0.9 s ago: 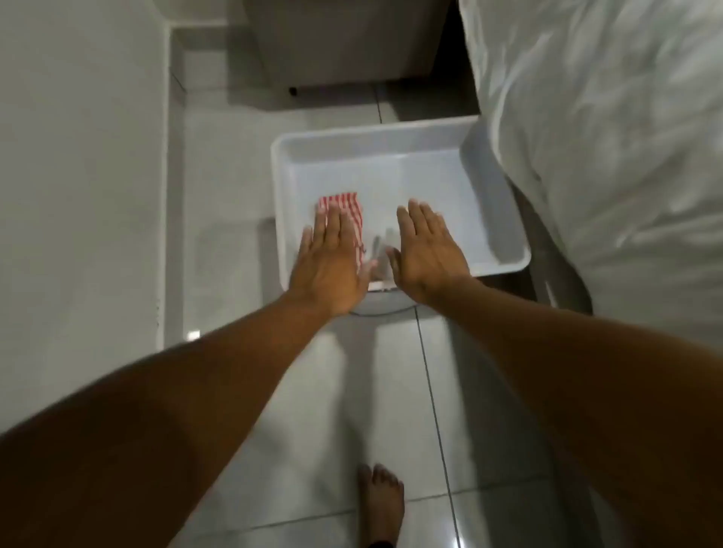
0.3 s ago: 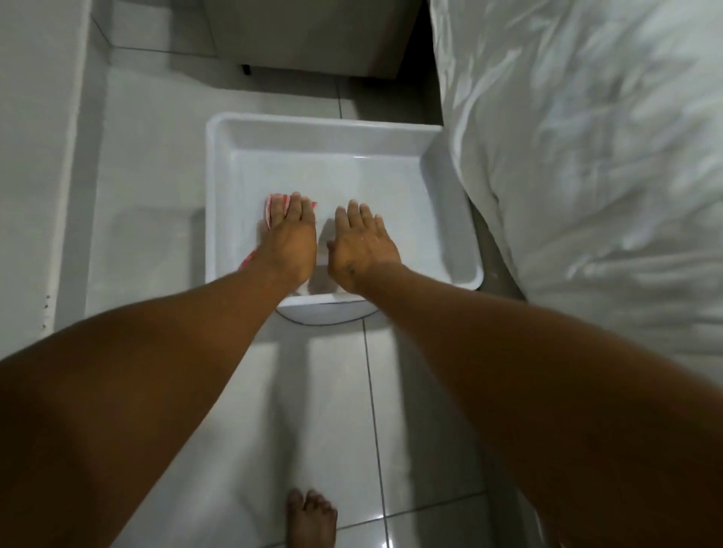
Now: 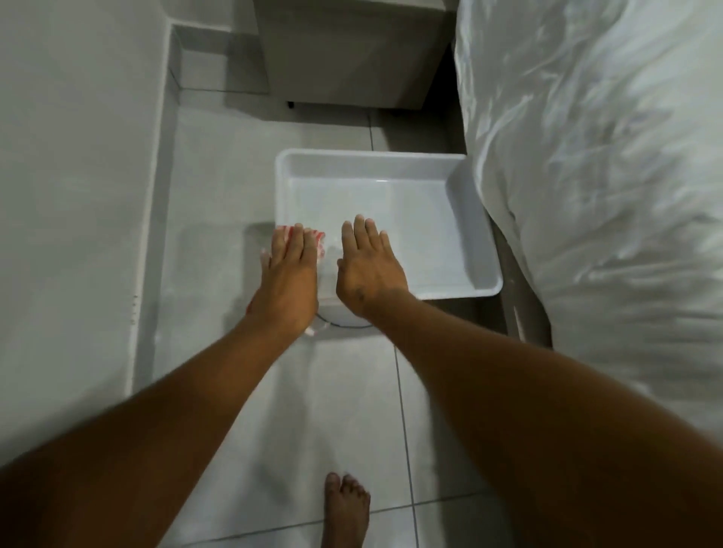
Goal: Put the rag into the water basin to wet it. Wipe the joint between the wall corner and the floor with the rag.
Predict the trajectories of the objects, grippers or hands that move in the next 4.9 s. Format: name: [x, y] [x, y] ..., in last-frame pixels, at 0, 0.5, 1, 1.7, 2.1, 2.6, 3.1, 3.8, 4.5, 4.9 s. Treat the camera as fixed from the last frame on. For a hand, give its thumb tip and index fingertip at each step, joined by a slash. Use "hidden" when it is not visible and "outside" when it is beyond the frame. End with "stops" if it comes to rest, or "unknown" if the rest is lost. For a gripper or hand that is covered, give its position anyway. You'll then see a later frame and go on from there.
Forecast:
red and white striped rag: [294, 260] [130, 488] [158, 494] [160, 447] [161, 440] [165, 406] [169, 378] [169, 352] [168, 366] [172, 335]
left hand: [300, 288]/[303, 225] [132, 511]/[147, 448] [170, 507]/[160, 473] [163, 462]/[164, 428] [164, 453]/[171, 418] [171, 422]/[172, 387] [184, 395]/[175, 361] [183, 366]/[172, 335] [179, 385]/[175, 351] [188, 349]/[183, 316]
right hand: [345, 260]/[350, 221] [212, 413]/[218, 369] [234, 427]/[244, 390] [240, 422]/[245, 383] stops

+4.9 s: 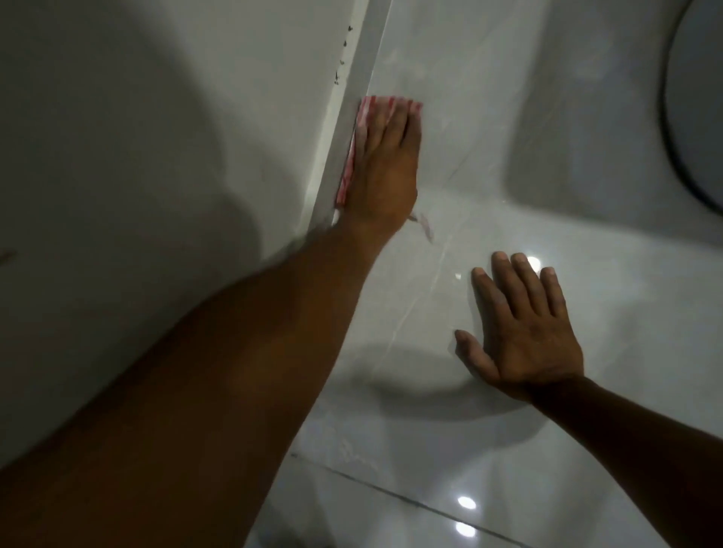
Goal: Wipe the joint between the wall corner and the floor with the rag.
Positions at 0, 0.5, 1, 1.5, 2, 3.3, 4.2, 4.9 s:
red and white striped rag: [382, 138] [334, 309] [385, 122] [340, 297] [388, 103] [387, 106] [363, 184] [326, 323]
left hand: [398, 174]/[411, 104] [331, 339]/[349, 295] [395, 147]/[405, 91] [340, 318]/[358, 272] [396, 132]/[416, 73] [388, 139]/[411, 84] [370, 227]/[382, 167] [328, 370]/[350, 310]

